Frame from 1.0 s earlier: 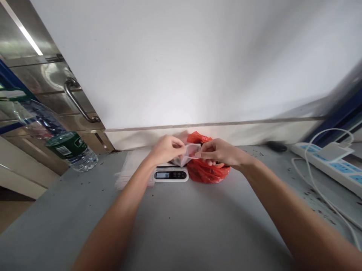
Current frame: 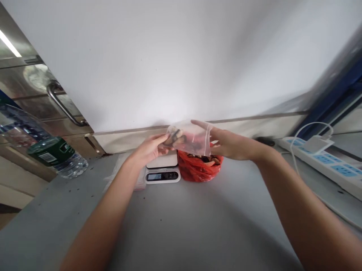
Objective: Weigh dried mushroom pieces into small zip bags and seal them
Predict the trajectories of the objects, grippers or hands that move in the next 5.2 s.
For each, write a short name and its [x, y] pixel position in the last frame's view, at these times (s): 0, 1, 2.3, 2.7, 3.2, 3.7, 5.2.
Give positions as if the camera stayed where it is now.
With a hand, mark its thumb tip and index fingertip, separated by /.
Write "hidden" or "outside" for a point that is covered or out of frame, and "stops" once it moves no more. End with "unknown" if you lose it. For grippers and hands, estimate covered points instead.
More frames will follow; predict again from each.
small clear zip bag: [189, 139] [205, 116] [107, 169] [119, 171] [126, 174] [121, 170] [121, 170]
left hand: [171, 136]/[173, 138] [192, 99]/[196, 103] [94, 157]/[99, 161] [126, 163]/[132, 162] [135, 167]/[141, 161] [147, 151]/[158, 147] [160, 174]/[164, 179]
right hand: [202, 152]/[189, 126] [209, 139]/[205, 130] [121, 170]/[125, 175] [129, 186]/[129, 188] [131, 197]/[130, 194] [196, 142]/[195, 143] [200, 160]/[215, 177]

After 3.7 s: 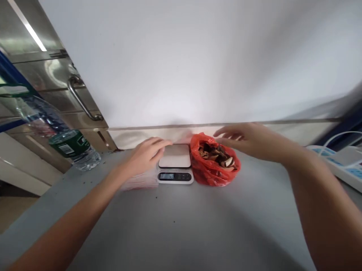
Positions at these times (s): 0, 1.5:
left hand: [162, 149]/[172, 145] [173, 173]/[177, 178]
right hand: [216, 143]/[213, 144] [219, 163]/[235, 182]

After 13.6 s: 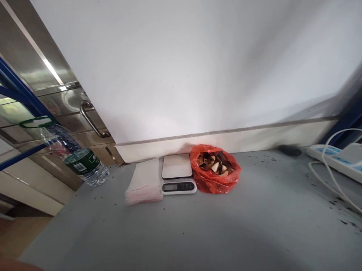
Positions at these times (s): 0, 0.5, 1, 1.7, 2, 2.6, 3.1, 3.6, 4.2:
small clear zip bag: [145, 177] [145, 177] [145, 177] [145, 177] [146, 178] [151, 154] [178, 161] [177, 168] [156, 155]

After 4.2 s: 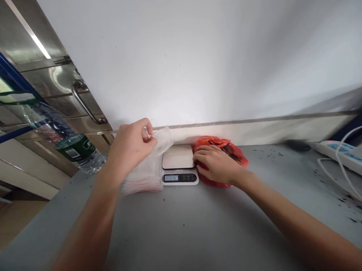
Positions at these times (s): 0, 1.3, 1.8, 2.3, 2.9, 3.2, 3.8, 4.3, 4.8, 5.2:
small clear zip bag: [157, 143] hidden [192, 160] [195, 154] [200, 159] [198, 160] [191, 156] [196, 159] [201, 155] [201, 157]
red plastic bag of dried mushrooms: [219, 160] [219, 160] [219, 160] [219, 160] [219, 160] [219, 160] [219, 160] [219, 160] [229, 157] [227, 159]
left hand: [150, 141]/[150, 139] [157, 181]/[148, 170] [155, 187]/[148, 178] [167, 174]/[162, 153] [211, 180]/[196, 130] [206, 175]/[207, 140] [207, 168]/[197, 142] [208, 173]/[198, 146] [216, 165]/[207, 141] [215, 169]/[206, 143]

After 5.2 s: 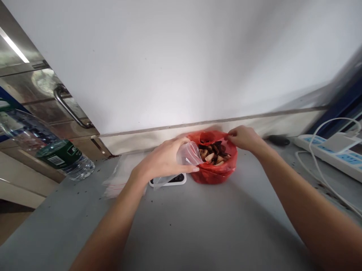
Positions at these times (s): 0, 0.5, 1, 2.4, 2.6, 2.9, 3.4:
small clear zip bag: [183, 158] [191, 173] [187, 173] [178, 162] [177, 162] [178, 162] [180, 159]
handful of dried mushroom pieces: hidden hidden hidden hidden [205, 156] [207, 154] [214, 146]
left hand: [198, 169]/[191, 144] [203, 188]/[200, 162] [198, 186]/[195, 161] [190, 173]/[185, 151] [190, 173]/[185, 150] [191, 171]/[186, 150] [193, 170]/[186, 147]
right hand: [228, 140]/[225, 144] [215, 126]/[219, 135] [211, 129]/[227, 136] [202, 159]/[199, 158] [209, 160]/[199, 158] [209, 162]/[202, 164] [216, 149]/[209, 147]

